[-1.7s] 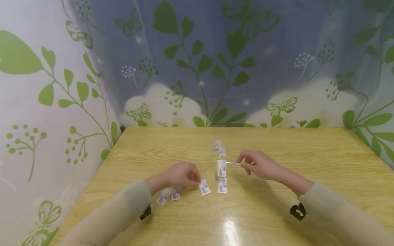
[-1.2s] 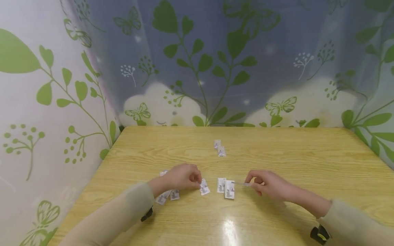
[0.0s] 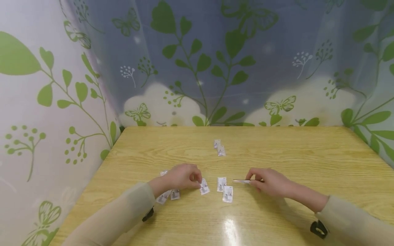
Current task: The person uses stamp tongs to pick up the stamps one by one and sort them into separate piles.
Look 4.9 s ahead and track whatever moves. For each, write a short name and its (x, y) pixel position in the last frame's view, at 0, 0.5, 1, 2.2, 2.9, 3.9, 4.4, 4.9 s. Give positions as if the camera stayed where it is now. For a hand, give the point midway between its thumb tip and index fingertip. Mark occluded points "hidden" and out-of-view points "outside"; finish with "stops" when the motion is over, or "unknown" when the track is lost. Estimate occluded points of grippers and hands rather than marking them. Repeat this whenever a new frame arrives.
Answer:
metal stamp tongs: (246, 181) (227, 173) (219, 181) (215, 183) (215, 183) (215, 178) (215, 179) (218, 174)
right hand: (245, 179) (227, 172) (220, 178) (216, 181) (217, 180) (218, 176) (218, 176) (221, 171)

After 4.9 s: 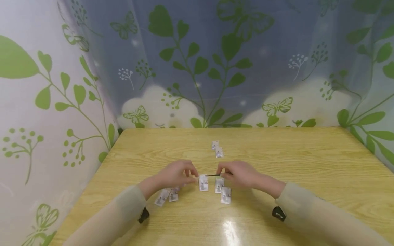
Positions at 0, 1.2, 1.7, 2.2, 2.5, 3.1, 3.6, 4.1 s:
metal stamp tongs: (216, 175) (245, 172) (243, 177) (241, 169) (221, 168) (199, 169) (193, 170) (190, 169)
small white printed stamp: (204, 182) (229, 179) (228, 183) stops
left hand: (197, 177) (173, 172) stops
right hand: (219, 173) (246, 171) (242, 174) (239, 167) (221, 166) (200, 168) (195, 168) (193, 168)

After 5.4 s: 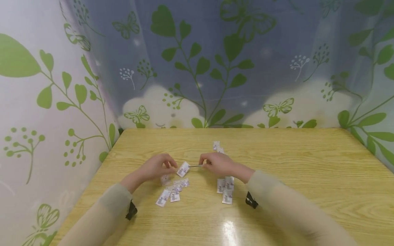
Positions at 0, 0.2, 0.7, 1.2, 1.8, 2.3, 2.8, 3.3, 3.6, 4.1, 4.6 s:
metal stamp tongs: (198, 165) (207, 165) (218, 171) (217, 171) (217, 171) (216, 170) (217, 169) (226, 161) (233, 156) (246, 161) (252, 181)
small white printed stamp: (183, 169) (190, 170) (203, 177) (203, 178) (204, 177) (204, 177) (204, 175) (211, 167) (217, 162) (230, 167) (237, 189)
left hand: (177, 168) (184, 167) (199, 174) (200, 176) (201, 176) (201, 176) (201, 176) (195, 170) (186, 169) (181, 179) (180, 179)
right hand: (201, 164) (208, 164) (221, 168) (219, 168) (219, 169) (219, 168) (219, 168) (227, 159) (233, 155) (246, 160) (253, 178)

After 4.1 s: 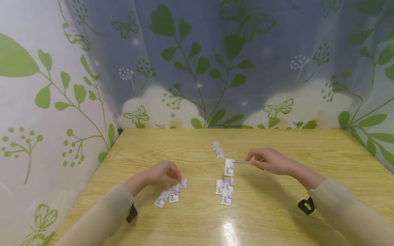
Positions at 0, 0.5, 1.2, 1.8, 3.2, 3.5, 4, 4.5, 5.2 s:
metal stamp tongs: (246, 162) (251, 182) (249, 187) (241, 175) (206, 172) (202, 175) (194, 178) (194, 178) (207, 171)
small white printed stamp: (229, 167) (236, 190) (234, 194) stops
small pale printed stamp: (183, 184) (183, 184) (183, 184) (183, 184) (183, 184) (183, 184) (183, 184) (183, 184) (192, 176)
right hand: (245, 161) (252, 179) (250, 183) (241, 173) (207, 171) (203, 173) (197, 176) (198, 175) (210, 168)

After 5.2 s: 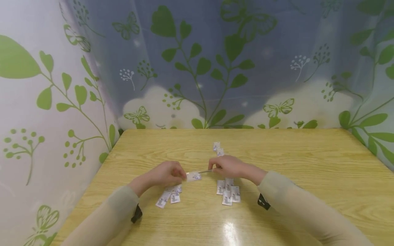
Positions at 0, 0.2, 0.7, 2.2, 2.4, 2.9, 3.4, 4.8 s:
metal stamp tongs: (207, 171) (211, 172) (213, 179) (205, 176) (206, 176) (224, 160) (243, 150) (245, 150)
small pale printed stamp: (193, 176) (197, 177) (197, 180) (194, 183) (194, 183) (210, 168) (228, 156) (226, 158)
left hand: (185, 177) (189, 177) (191, 178) (192, 179) (192, 179) (177, 180) stops
right hand: (211, 169) (213, 170) (214, 176) (208, 173) (209, 172) (225, 159) (243, 150) (244, 149)

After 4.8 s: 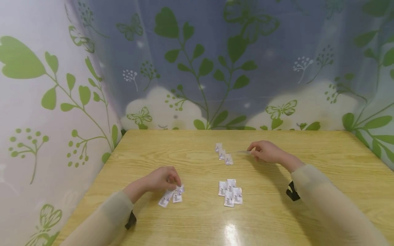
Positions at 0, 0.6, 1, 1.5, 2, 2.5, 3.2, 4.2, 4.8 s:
metal stamp tongs: (247, 152) (237, 162) (220, 168) (200, 182) (194, 183) (192, 183) (191, 186) (192, 187) (195, 183)
right hand: (246, 151) (236, 160) (220, 167) (203, 178) (196, 181) (195, 180) (195, 181) (195, 182) (199, 179)

